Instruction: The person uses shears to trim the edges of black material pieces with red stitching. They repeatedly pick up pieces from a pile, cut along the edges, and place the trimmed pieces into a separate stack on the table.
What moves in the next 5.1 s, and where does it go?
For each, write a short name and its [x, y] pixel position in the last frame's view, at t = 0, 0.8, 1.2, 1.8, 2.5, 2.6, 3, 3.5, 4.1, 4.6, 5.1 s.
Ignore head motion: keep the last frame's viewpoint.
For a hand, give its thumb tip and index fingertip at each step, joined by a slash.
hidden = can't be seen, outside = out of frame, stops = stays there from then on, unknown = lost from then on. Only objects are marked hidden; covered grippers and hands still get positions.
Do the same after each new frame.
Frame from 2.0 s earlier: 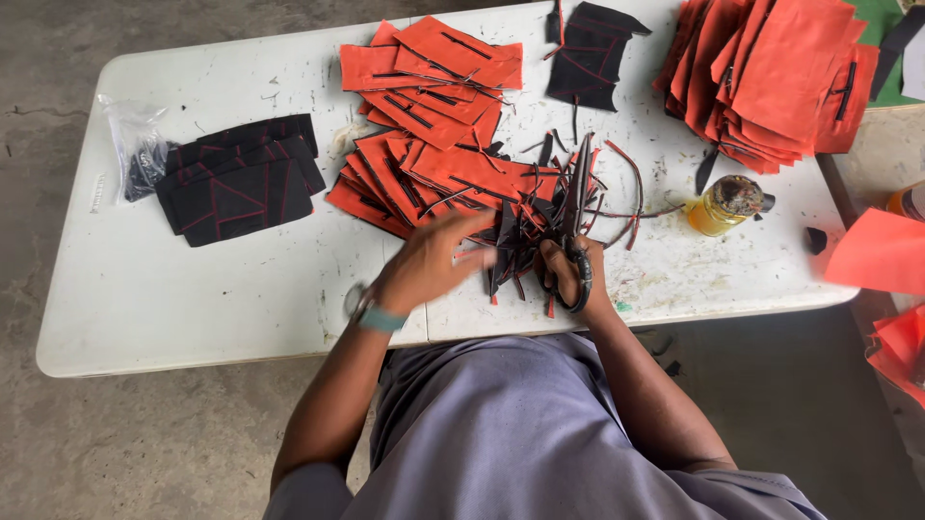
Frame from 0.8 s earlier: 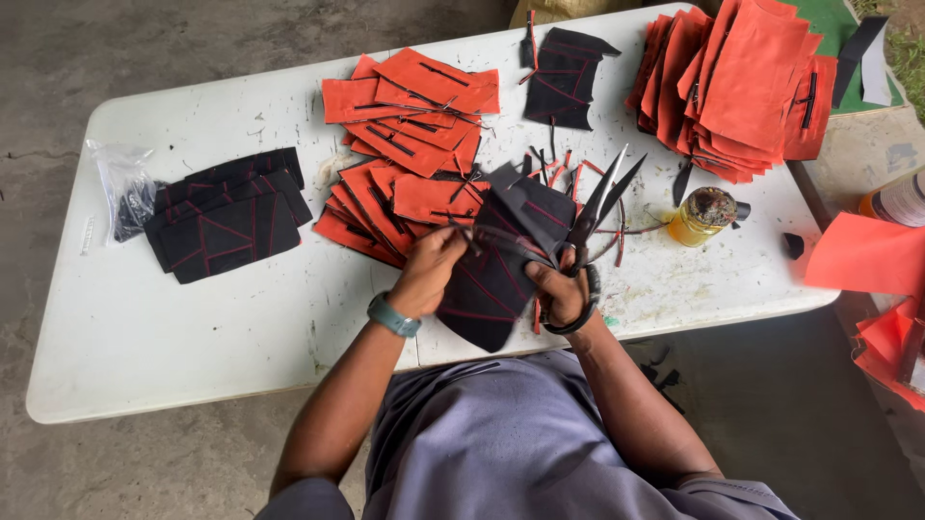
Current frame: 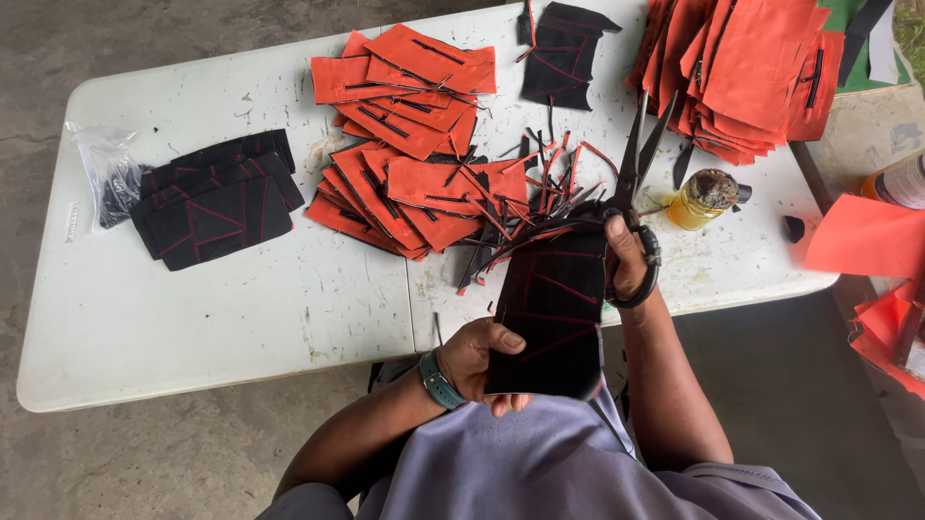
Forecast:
black-handled metal shears: [627, 199] [513, 273] [513, 267] [514, 274] [525, 250] [529, 251] [526, 256] [528, 252] [524, 255] [560, 218] [509, 266]
black panel with red stitching and orange backing: [549, 311] [401, 196] [403, 197] [406, 197] [416, 190] [420, 200] [420, 208] [420, 224] [413, 216] [439, 213] [385, 141]
long thin black offcut strip: [528, 238] [180, 330] stops
left hand: [515, 339]/[547, 374] [483, 208]/[479, 192] [480, 203]/[481, 206] [483, 205]/[474, 184] [458, 211]/[446, 190] [460, 219]/[450, 202] [452, 231]/[445, 220] [453, 248]/[446, 224] [441, 242]/[433, 218] [453, 256]/[461, 222] [420, 195]/[414, 174]
right hand: [617, 220]/[586, 210] [490, 286]/[492, 285] [487, 285]/[491, 274] [491, 280]/[496, 291] [497, 266]/[497, 286] [500, 265]/[500, 280] [499, 266]/[498, 278] [501, 267]/[498, 269] [497, 267]/[496, 292] [500, 252]/[503, 255] [489, 294]/[490, 284]

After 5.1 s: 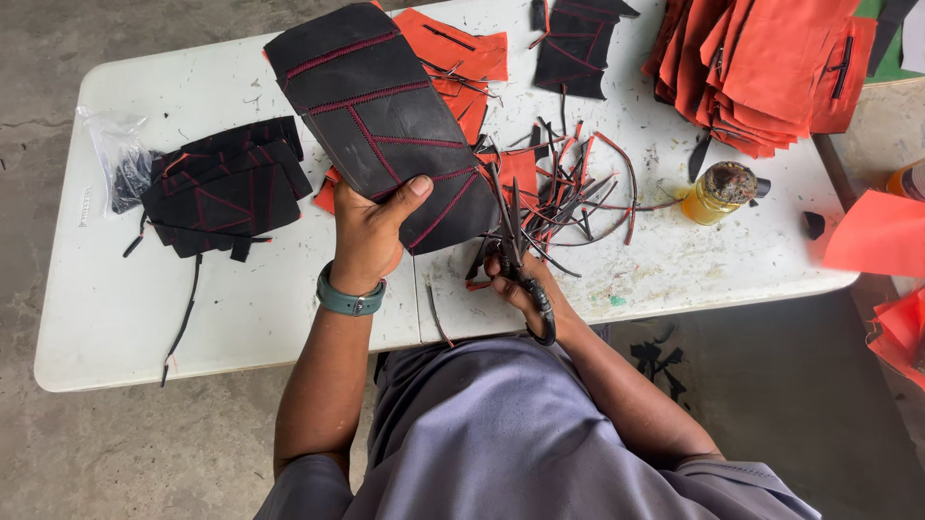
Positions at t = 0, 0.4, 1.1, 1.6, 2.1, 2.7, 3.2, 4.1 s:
black panel with red stitching and orange backing: [387, 127] [386, 128] [383, 134] [386, 129] [391, 134] [416, 162] [419, 159] [419, 180]
left hand: [424, 182]/[417, 161] [429, 184]/[426, 168] [432, 195]/[430, 187] [429, 185]/[427, 170] [410, 189]/[410, 148] [437, 202]/[435, 179] [437, 197]/[435, 170] [431, 202]/[432, 184]
right hand: [494, 283]/[495, 272] [487, 283]/[492, 274] [490, 284]/[496, 271] [493, 286]/[493, 287] [489, 285]/[504, 301] [493, 289]/[496, 286] [492, 283]/[495, 297] [491, 293]/[487, 279]

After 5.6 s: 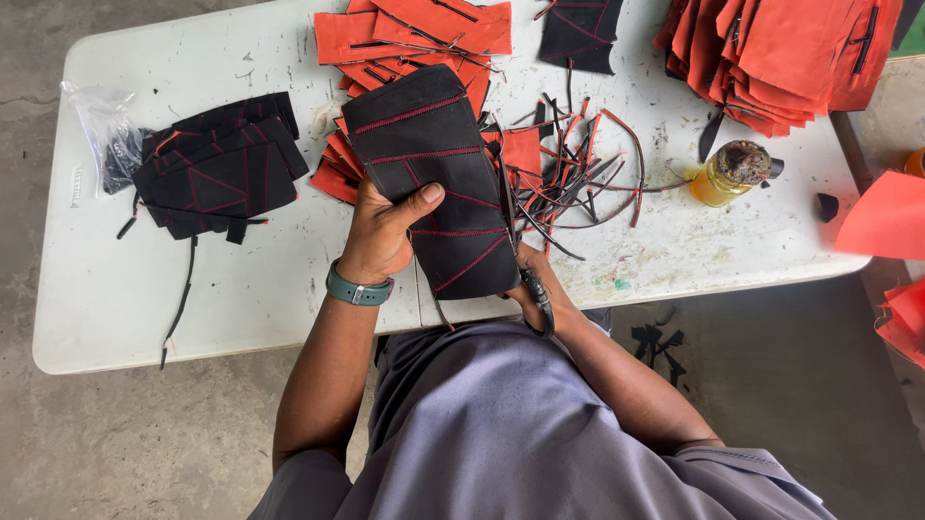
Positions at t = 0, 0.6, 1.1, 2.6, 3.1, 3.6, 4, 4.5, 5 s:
black-handled metal shears: [516, 246] [515, 243] [515, 243] [519, 246] [520, 241] [526, 239] [525, 236] [566, 206] [575, 183]
black panel with red stitching and orange backing: [434, 181] [435, 183] [435, 184] [463, 247] [460, 251] [469, 268] [466, 264] [455, 309] [394, 187]
left hand: [436, 192]/[425, 153] [443, 195]/[441, 164] [428, 177]/[417, 140] [455, 229]/[455, 208] [453, 227]/[453, 198] [465, 243]/[469, 222] [462, 239]/[466, 219] [465, 270]/[488, 229] [466, 190]/[469, 161]
right hand: [485, 278]/[493, 266] [499, 273]/[501, 274] [491, 270]/[501, 280] [491, 273]/[492, 233] [492, 268]/[491, 269] [498, 258]/[491, 250] [503, 261]/[504, 270] [529, 253]/[512, 217] [523, 204]/[518, 222]

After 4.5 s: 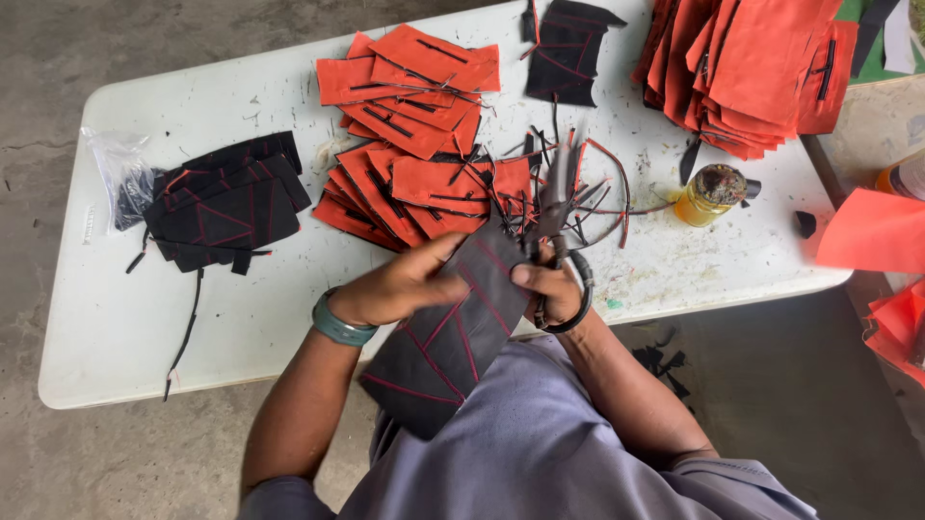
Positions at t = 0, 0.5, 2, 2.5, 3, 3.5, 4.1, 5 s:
black-handled metal shears: [555, 228] [561, 206] [499, 247] [502, 246] [509, 242] [504, 245] [516, 232] [506, 266]
black panel with red stitching and orange backing: [451, 329] [390, 214] [377, 196] [390, 206] [400, 223] [381, 202] [406, 218] [391, 141]
left hand: [459, 291]/[481, 251] [458, 215]/[461, 188] [454, 195]/[445, 173] [460, 214]/[441, 185] [468, 234]/[456, 210] [435, 215]/[429, 188] [464, 230]/[447, 198] [430, 192]/[425, 167]
right hand: [522, 274]/[504, 240] [513, 227]/[510, 244] [476, 263]/[483, 281] [477, 268]/[479, 294] [487, 261]/[486, 263] [482, 265]/[490, 296] [485, 258]/[485, 234] [480, 287]/[482, 273]

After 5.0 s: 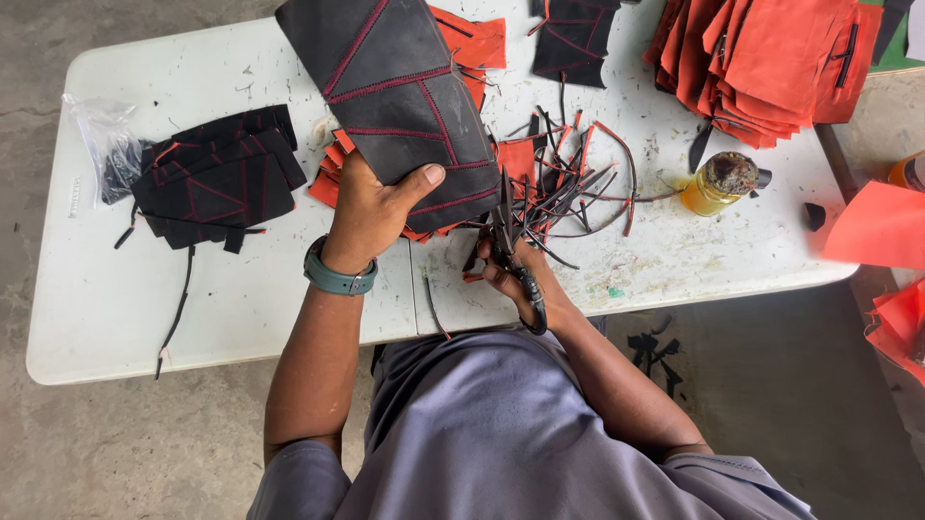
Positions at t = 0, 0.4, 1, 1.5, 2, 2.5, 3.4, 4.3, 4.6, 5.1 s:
black panel with red stitching and orange backing: [397, 113] [394, 114] [397, 112] [403, 125] [411, 134] [426, 154] [433, 176] [443, 205] [454, 223] [464, 243]
left hand: [437, 168]/[433, 142] [439, 176]/[440, 158] [440, 174]/[437, 143] [439, 170]/[434, 139] [444, 179]/[445, 155] [452, 201]/[450, 174] [427, 192]/[428, 150] [453, 209]/[450, 180] [461, 224]/[460, 198] [472, 244]/[472, 210]
right hand: [484, 270]/[486, 255] [484, 266]/[494, 264] [492, 266]/[496, 282] [493, 273]/[493, 278] [491, 270]/[494, 279] [494, 274]/[492, 269] [486, 271]/[496, 283] [491, 271]/[503, 277] [497, 267]/[505, 272] [493, 259]/[490, 256]

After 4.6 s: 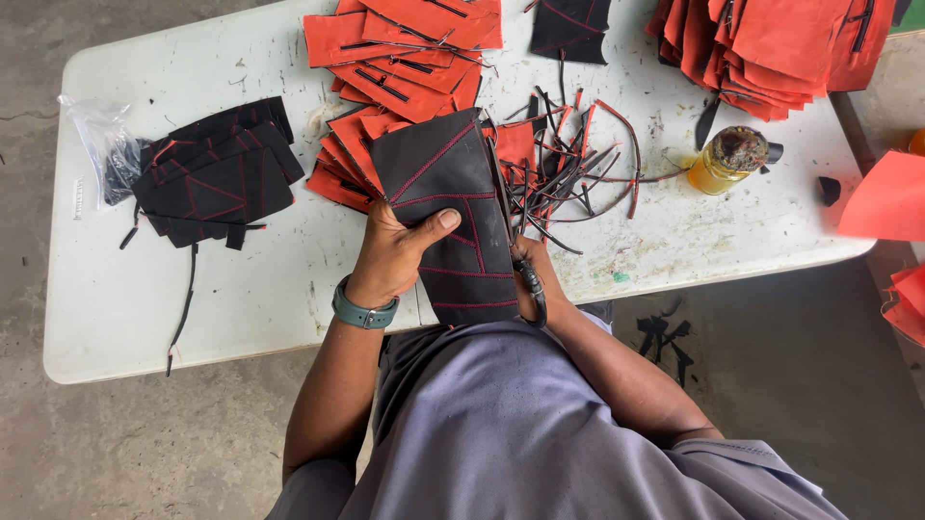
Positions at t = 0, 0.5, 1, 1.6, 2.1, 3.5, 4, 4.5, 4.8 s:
black-handled metal shears: [513, 237] [515, 234] [518, 230] [565, 201] [569, 192] [481, 108] [479, 114] [523, 90] [526, 88]
black panel with red stitching and orange backing: [448, 217] [459, 237] [469, 253] [438, 223] [437, 225] [469, 186] stops
left hand: [454, 217]/[451, 192] [467, 238]/[465, 203] [475, 250]/[481, 228] [426, 207]/[411, 167] [370, 213]/[366, 202] [487, 206]/[493, 189] [487, 209]/[494, 188] stops
right hand: [496, 259]/[503, 265] [490, 252]/[487, 248] [496, 249]/[488, 228] [538, 224]/[541, 242] [542, 213]/[542, 236] [484, 146]/[506, 146] [479, 148]/[507, 151] [502, 124]/[518, 140] [504, 120]/[519, 135]

